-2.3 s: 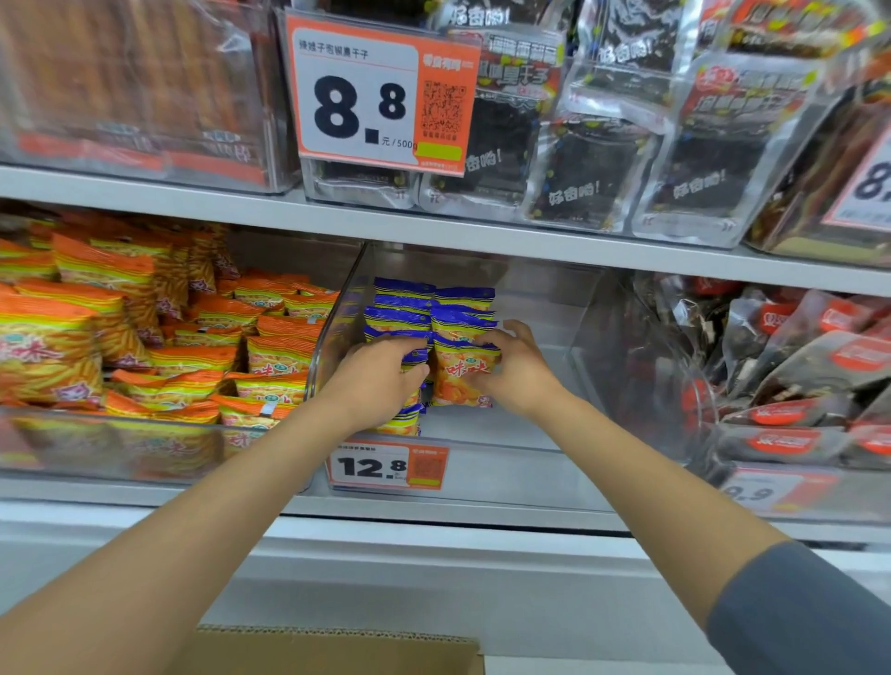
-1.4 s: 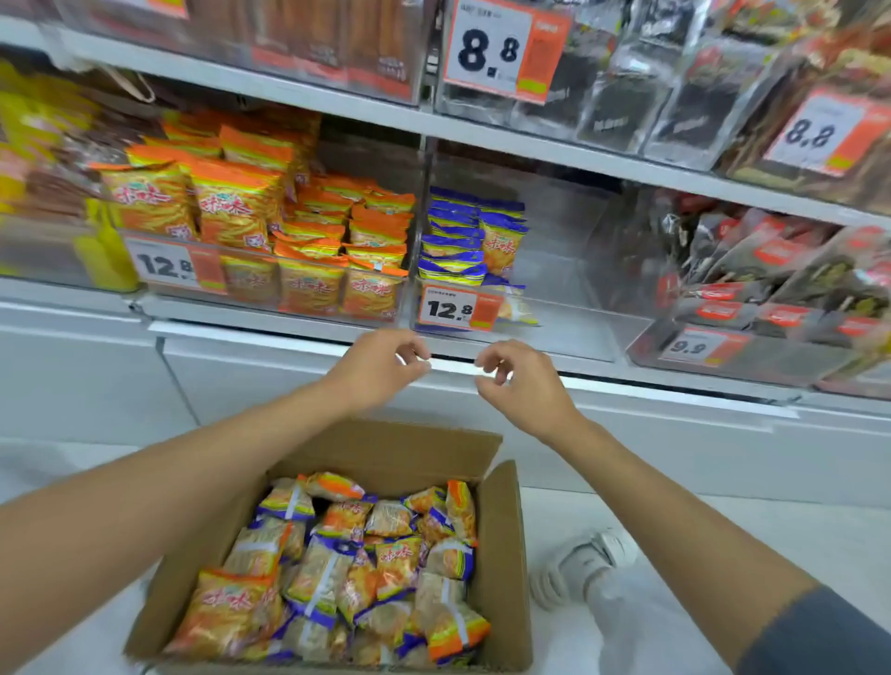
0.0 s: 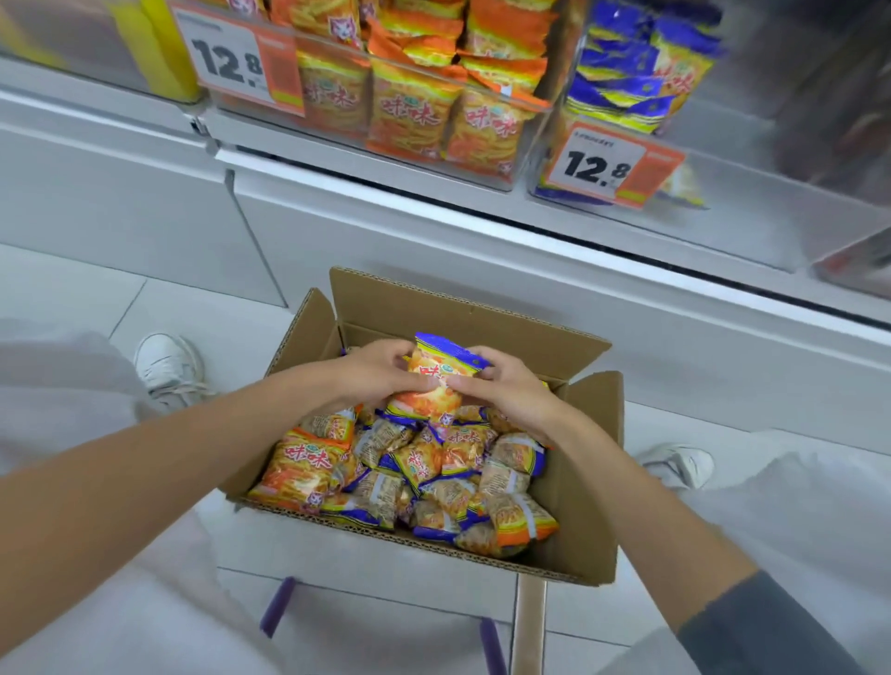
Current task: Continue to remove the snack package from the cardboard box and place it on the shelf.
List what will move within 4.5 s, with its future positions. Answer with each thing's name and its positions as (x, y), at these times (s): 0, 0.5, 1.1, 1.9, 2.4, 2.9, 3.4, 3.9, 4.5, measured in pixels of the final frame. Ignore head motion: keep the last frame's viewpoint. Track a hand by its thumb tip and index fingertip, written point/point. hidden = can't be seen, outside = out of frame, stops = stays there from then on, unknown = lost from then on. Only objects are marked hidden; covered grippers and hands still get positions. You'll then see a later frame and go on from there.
blue-edged yellow snack packet: (682, 182) (682, 182) (682, 182) (682, 182) (699, 108) (668, 104) (666, 88) (713, 66) (713, 66)
blue-edged yellow snack packet: (434, 379) (400, 389) (465, 323) outside (851, 43) (782, 94) (685, 103) (697, 94) (686, 92)
blue-edged yellow snack packet: (466, 448) (457, 453) (521, 344) outside (886, 85) (822, 124) (704, 136) (682, 146) (663, 145)
left hand: (442, 381)/(436, 371) (399, 397)/(377, 374) (508, 310)/(491, 305) (719, 124)/(720, 116) (684, 111)/(681, 103) (680, 60)/(671, 53) (682, 50)/(680, 60) (674, 119)/(680, 69) (664, 119)/(674, 69)
right hand: (448, 380)/(448, 363) (456, 460)/(465, 432) (512, 361)/(513, 303) (885, 111)/outside (840, 118)/(880, 64) (795, 152)/(812, 98) (693, 165)/(706, 79) (694, 152)/(726, 74) (678, 149)/(697, 83)

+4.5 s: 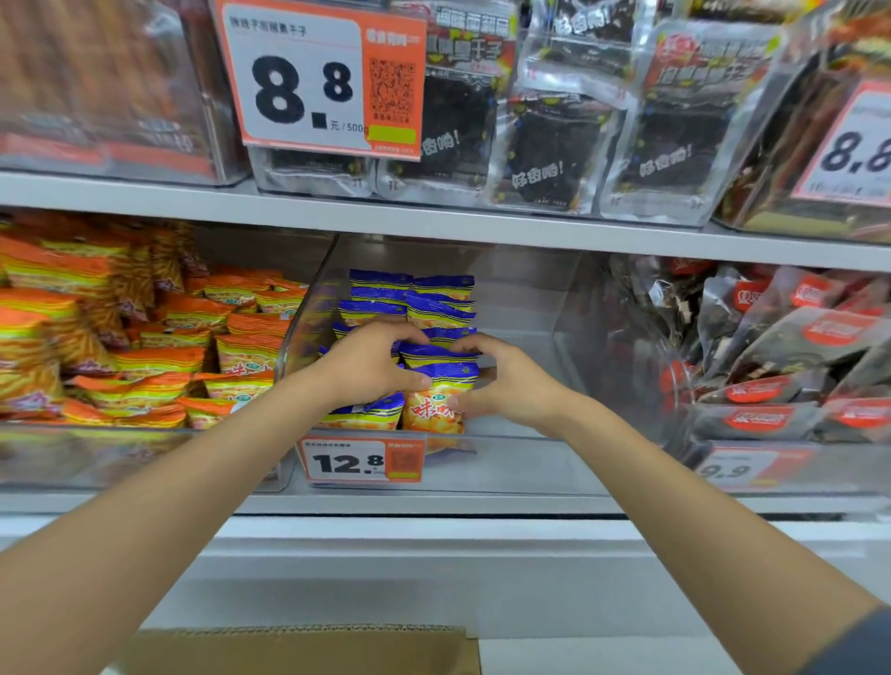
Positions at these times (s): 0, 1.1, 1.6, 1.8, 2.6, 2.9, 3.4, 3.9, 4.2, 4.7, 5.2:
blue-edged yellow snack packet: hidden hidden outside outside outside outside outside outside outside outside (255, 620)
blue-edged yellow snack packet: hidden hidden hidden hidden hidden hidden hidden outside outside outside (347, 566)
left hand: (430, 380)/(431, 335) (433, 367)/(426, 326) (361, 528)/(346, 538) outside outside outside outside outside outside outside/(150, 643) (330, 512)/(302, 467)
right hand: (448, 407)/(447, 348) (455, 400)/(472, 339) (416, 558)/(401, 521) outside outside outside outside outside outside outside/(306, 657) (351, 563)/(401, 489)

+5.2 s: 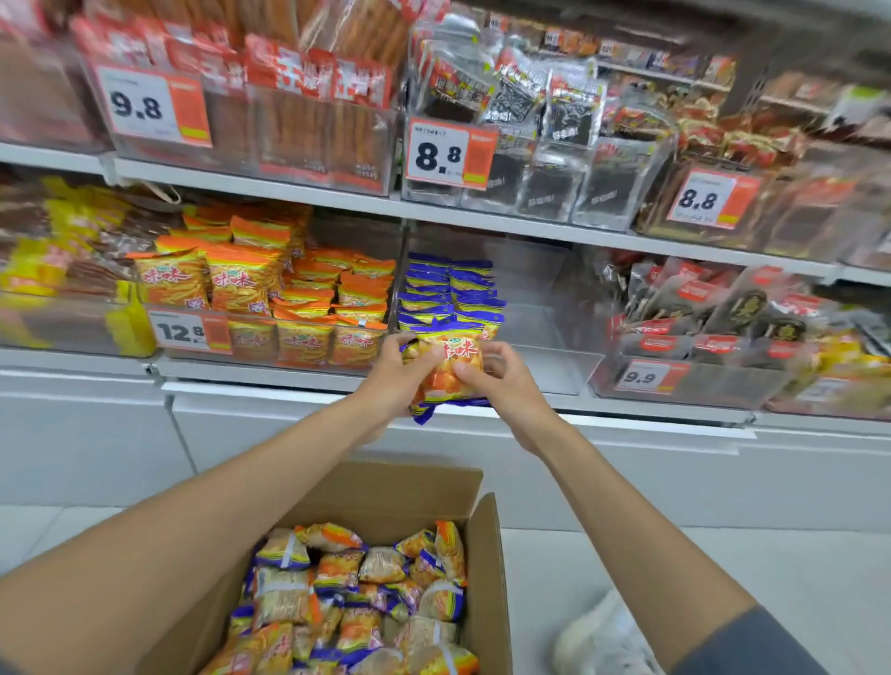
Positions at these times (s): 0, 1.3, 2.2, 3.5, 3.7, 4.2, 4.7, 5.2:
blue-edged yellow snack packet: (422, 376) (485, 353) stops
blue-edged yellow snack packet: (455, 363) (542, 320) (507, 297) (507, 284) stops
orange snack packet: (330, 536) (330, 536) (330, 536) (330, 536) (330, 536) (330, 536) (319, 538) (371, 530)
left hand: (444, 346)/(421, 337) (493, 332)/(479, 323) (481, 299)/(473, 278) (483, 286)/(476, 278) (467, 316)/(460, 318) (307, 519)/(308, 525) (288, 528)/(286, 544) (358, 559)/(355, 526)
right hand: (451, 370)/(468, 352) (540, 327)/(553, 307) (507, 298)/(518, 285) (520, 304)/(525, 301) (498, 329)/(496, 323) (377, 537)/(374, 522) (329, 557)/(334, 533) (381, 530)/(403, 507)

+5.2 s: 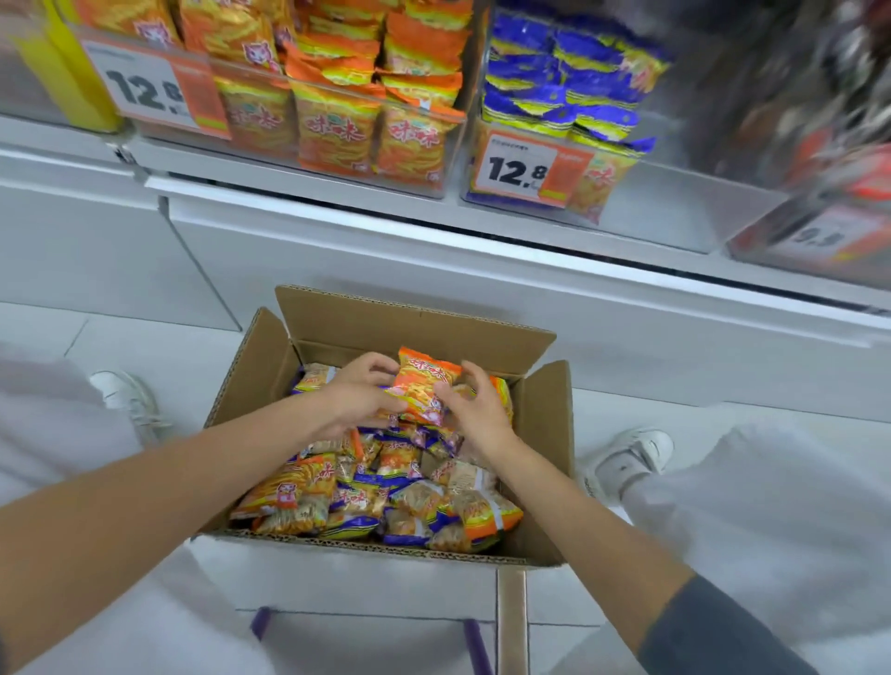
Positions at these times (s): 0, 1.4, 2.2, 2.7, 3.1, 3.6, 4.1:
orange snack packet: (422, 384) (376, 350) (358, 293) hidden hidden hidden hidden
orange snack packet: (503, 397) (416, 348) (394, 300) (377, 1) outside outside outside
left hand: (407, 412)/(402, 376) (386, 347)/(369, 334) (381, 276)/(395, 299) outside outside outside outside
right hand: (434, 386)/(457, 361) (419, 325)/(424, 317) (365, 321)/(401, 279) (347, 29)/outside outside outside outside

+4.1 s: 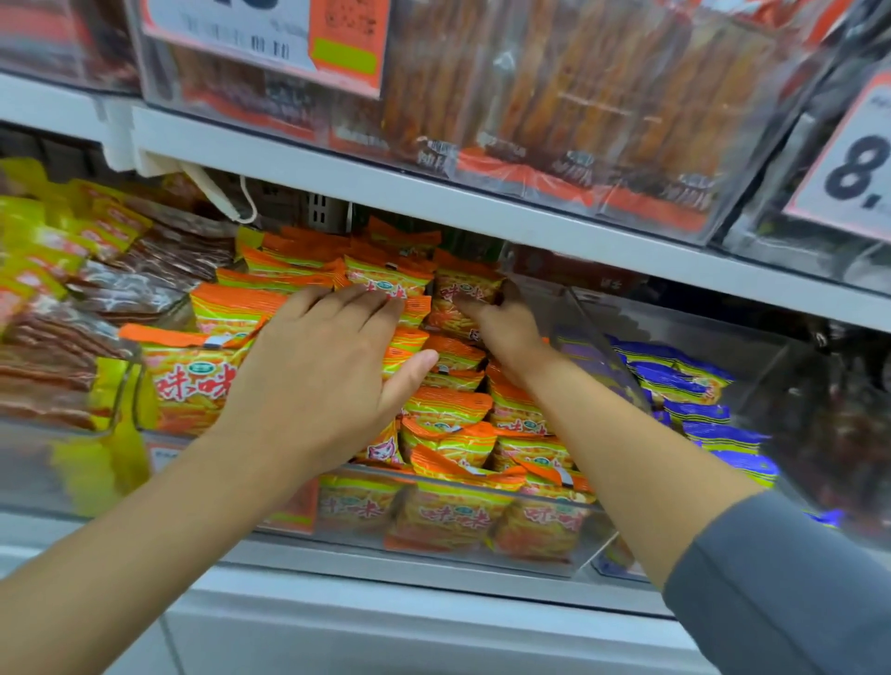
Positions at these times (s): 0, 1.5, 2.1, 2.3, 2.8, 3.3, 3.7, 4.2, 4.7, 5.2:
left hand: (427, 349)/(379, 312) (423, 349)/(384, 311) (472, 493)/(460, 470) (429, 503)/(431, 456) (383, 429)/(367, 367) (391, 485)/(380, 426) outside outside outside outside
right hand: (457, 294)/(478, 276) (467, 313)/(496, 273) (557, 513)/(546, 503) (630, 670)/(603, 629) (420, 414)/(430, 337) (435, 466)/(436, 382) outside outside outside outside

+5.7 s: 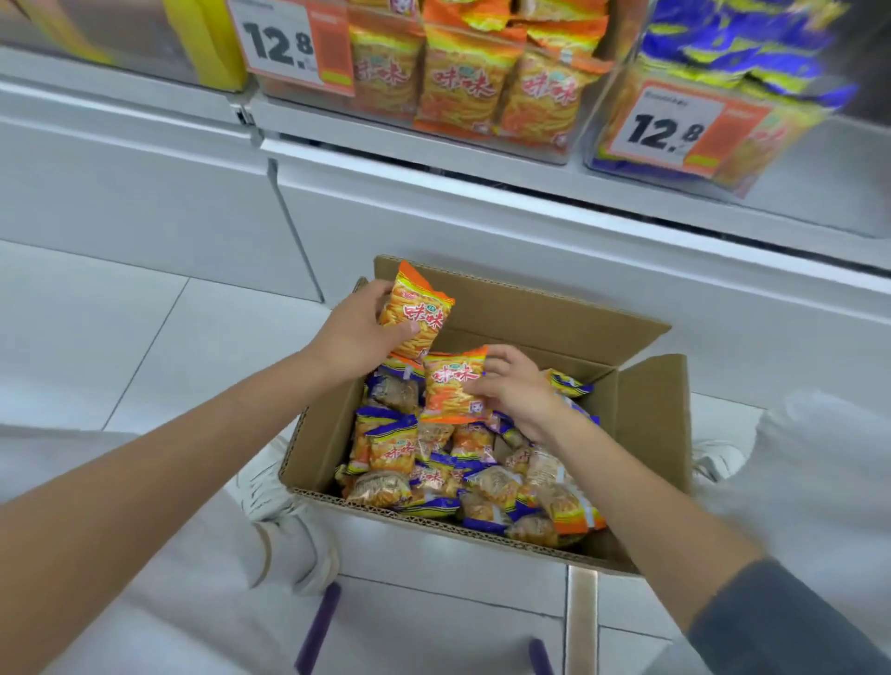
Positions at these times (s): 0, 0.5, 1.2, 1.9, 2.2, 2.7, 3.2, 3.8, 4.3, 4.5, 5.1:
orange snack packet: (415, 313) (517, 246) outside hidden hidden hidden hidden hidden hidden hidden hidden
orange snack packet: (454, 385) (560, 268) outside outside outside outside outside hidden hidden hidden hidden
blue-edged yellow snack packet: (459, 380) (459, 380) (459, 380) (459, 380) (459, 380) (459, 380) (459, 380) (450, 397) (456, 373) (413, 350) (422, 354)
blue-edged yellow snack packet: (393, 445) (393, 445) (393, 445) (393, 445) (393, 445) (393, 445) (393, 445) (393, 445) (393, 445) (393, 445) (434, 416)
left hand: (419, 322)/(409, 293) (554, 239)/(537, 255) outside outside outside outside (461, 312)/(451, 305) (421, 385)/(421, 383) (452, 376)/(449, 382) (407, 349)/(402, 366) (416, 352)/(412, 356)
right hand: (463, 392)/(475, 360) (564, 278)/(565, 245) outside outside outside outside (532, 351)/(524, 338) (453, 410)/(461, 387) (455, 404)/(474, 342) (460, 421)/(464, 384) (445, 413)/(451, 396)

